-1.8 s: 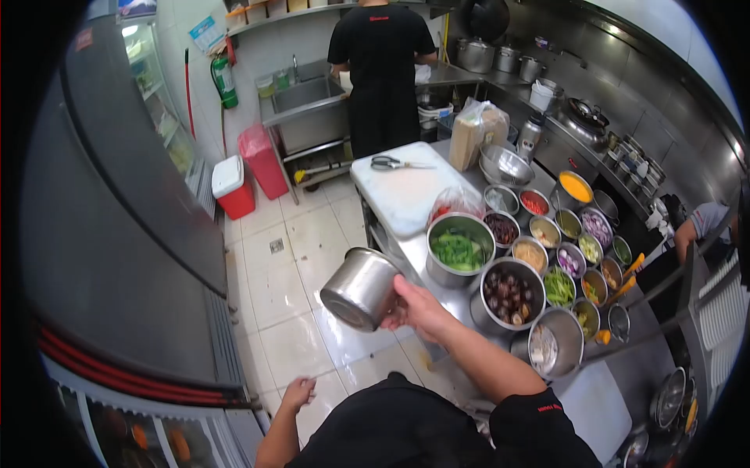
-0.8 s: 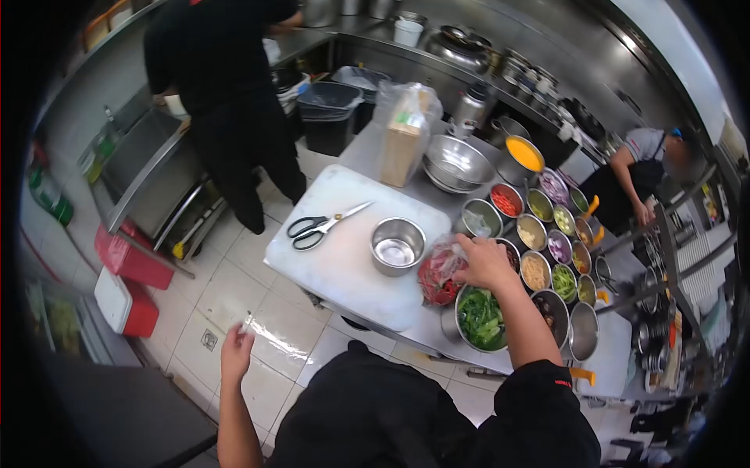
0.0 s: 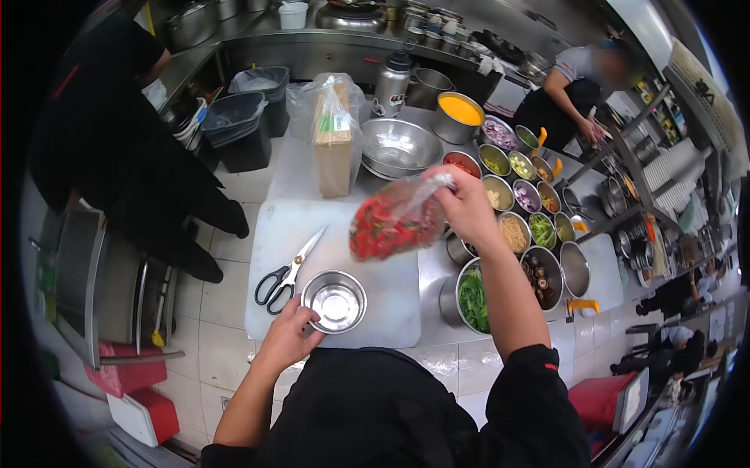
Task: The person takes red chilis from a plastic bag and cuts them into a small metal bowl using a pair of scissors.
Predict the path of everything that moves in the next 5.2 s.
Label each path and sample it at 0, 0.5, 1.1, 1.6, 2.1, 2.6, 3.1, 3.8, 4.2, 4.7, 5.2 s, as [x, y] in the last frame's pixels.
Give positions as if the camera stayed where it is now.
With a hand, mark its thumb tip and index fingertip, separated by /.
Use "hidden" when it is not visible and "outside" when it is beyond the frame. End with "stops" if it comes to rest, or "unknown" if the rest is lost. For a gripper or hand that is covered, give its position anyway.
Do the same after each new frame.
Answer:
small metal bowl: [333, 302] [359, 296] [447, 253] stops
plastic bag of red chilis: [396, 222] [373, 217] [373, 217] [373, 217] [387, 219] [386, 235] [386, 235] [395, 228] [392, 230] [403, 234] [404, 234]
black-handled scissors: [291, 273] [291, 273] [291, 273] [291, 273] [291, 273] [294, 269] [299, 283] [446, 311] [458, 318] [442, 311] [443, 312]
metal pot of leafy greens: [472, 298] [472, 298] [483, 299] stops
left hand: [324, 333]/[316, 319] [347, 327]/[338, 310] [439, 285]/[431, 272] [421, 279]/[415, 259] [377, 221]/[370, 222] [290, 278]/[276, 260] [304, 298]/[290, 302] [399, 254]/[399, 248] [397, 237]/[395, 230] [406, 237]/[397, 232] [383, 235]/[385, 246]
right hand: [433, 187]/[426, 179] [425, 213]/[434, 192] [474, 338]/[489, 337] [484, 341]/[497, 328] [383, 255]/[392, 239] [379, 293]/[387, 277] [305, 321]/[309, 310] [429, 337]/[460, 308] [453, 350]/[471, 320] [446, 344]/[459, 313] [442, 338]/[440, 315]

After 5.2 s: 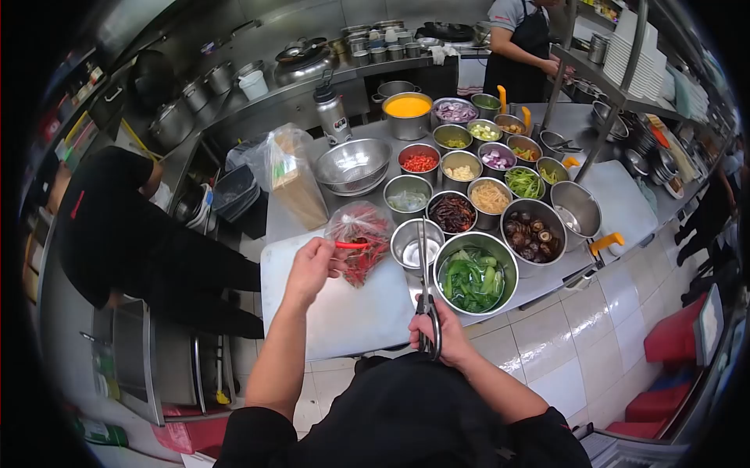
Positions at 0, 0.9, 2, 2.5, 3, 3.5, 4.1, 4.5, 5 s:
red chili: [352, 246] [398, 254] [402, 250] [405, 248] [407, 247] [410, 247] stops
left hand: [329, 241]/[338, 250] [385, 251]/[389, 253] [392, 246]/[398, 250] [395, 246]/[401, 249] [398, 245]/[405, 250] [401, 246]/[407, 251] [404, 248]/[408, 253] stops
right hand: [414, 320]/[414, 299] [406, 307]/[399, 299] [408, 301]/[398, 305] [406, 305]/[397, 304] [404, 302]/[398, 303] [412, 298]/[401, 304] [412, 300]/[403, 306] stops

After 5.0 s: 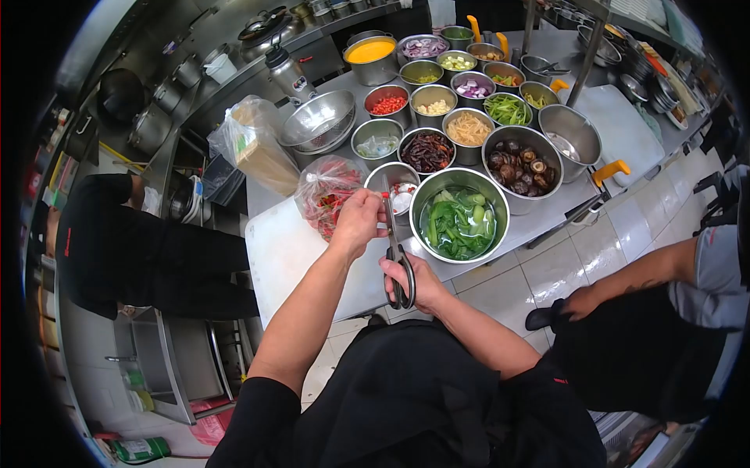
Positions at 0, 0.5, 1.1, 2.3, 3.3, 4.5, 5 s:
black-handled scissors: [395, 249] [396, 248] [399, 243] [367, 252] [491, 287] [596, 322] [527, 253]
large metal pot with scraps: [568, 137] [568, 137] [568, 137] [568, 137] [568, 137] [595, 132] [346, 142]
red chili: [383, 195] [384, 196] [383, 189] [187, 261] hidden hidden hidden
left hand: [379, 197]/[384, 204] [381, 196]/[386, 202] [381, 187]/[385, 198] [184, 264]/[190, 262] [394, 164]/[390, 165] [592, 149]/[595, 148] [323, 204]/[319, 199]
right hand: [384, 260]/[383, 266] [385, 259]/[385, 265] [390, 251]/[387, 259] [357, 280]/[361, 263] [441, 312]/[467, 277] [561, 329]/[578, 310] [484, 288]/[499, 248]

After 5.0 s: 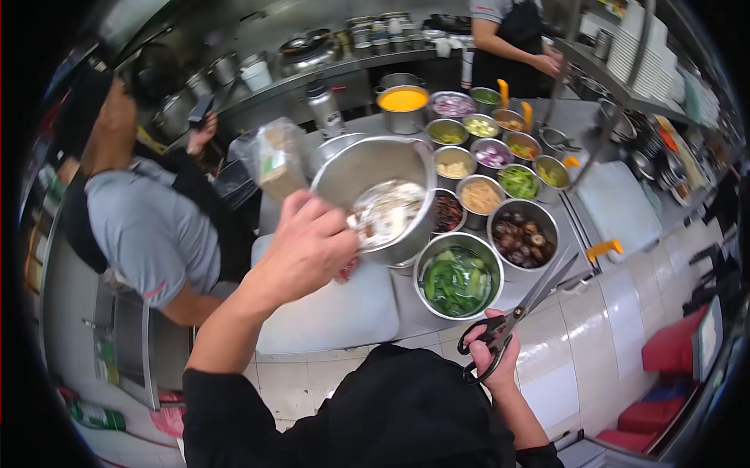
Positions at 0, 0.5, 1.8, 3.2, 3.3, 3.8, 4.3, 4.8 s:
plastic bag of red chilis: [347, 269] [347, 269] [346, 236] [339, 232] stops
black-handled scissors: [512, 319] [397, 295] hidden [384, 314] [386, 312] [390, 298] stops
large metal pot with scraps: [375, 199] [262, 258] stops
red chili: hidden hidden hidden [325, 239] [333, 240] [378, 247] stops
left hand: [347, 251]/[345, 247] [266, 290]/[265, 285] [336, 243]/[335, 242] [319, 258]/[316, 255] [316, 245]/[312, 243] [363, 245]/[370, 248] [365, 241]/[368, 246] [367, 240]/[369, 244]
right hand: [470, 344]/[489, 312] [367, 331]/[380, 302] unknown

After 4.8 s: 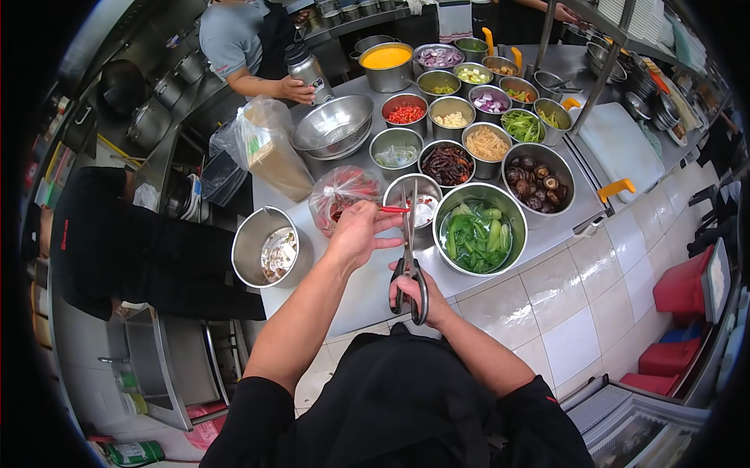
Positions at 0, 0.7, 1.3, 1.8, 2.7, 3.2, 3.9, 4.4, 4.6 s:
left hand: [378, 205]/[381, 209] [385, 204]/[392, 210] [391, 204]/[397, 210] [394, 205]/[399, 211] [398, 209]/[401, 217] [400, 209]/[403, 217] [402, 206]/[406, 215] [270, 236]/[267, 233] [326, 223]/[325, 220]

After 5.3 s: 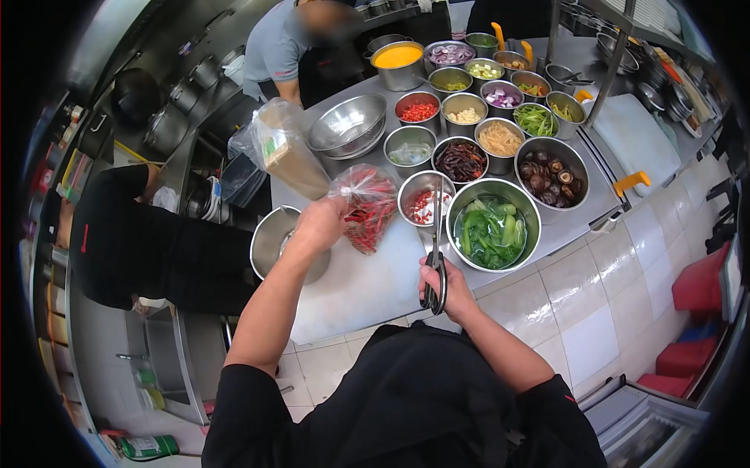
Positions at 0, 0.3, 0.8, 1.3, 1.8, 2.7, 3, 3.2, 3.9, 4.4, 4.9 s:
red chili: [350, 215] [348, 219] [411, 205] [413, 209] [415, 208] [417, 207] [418, 206] [418, 206] [418, 203] hidden hidden
left hand: [341, 218]/[341, 214] [336, 220]/[335, 217] [397, 202]/[403, 208] [400, 205]/[405, 211] [406, 205]/[410, 209] [410, 205]/[415, 210] stops
right hand: [422, 267]/[421, 264] [420, 271]/[417, 267] [423, 268]/[411, 265] [417, 272]/[408, 272] [417, 271]/[410, 270] [416, 268]/[408, 269] [415, 268]/[408, 269] [415, 268]/[408, 269] [414, 267]/[411, 272] [415, 271]/[413, 271] [415, 273]/[415, 276]

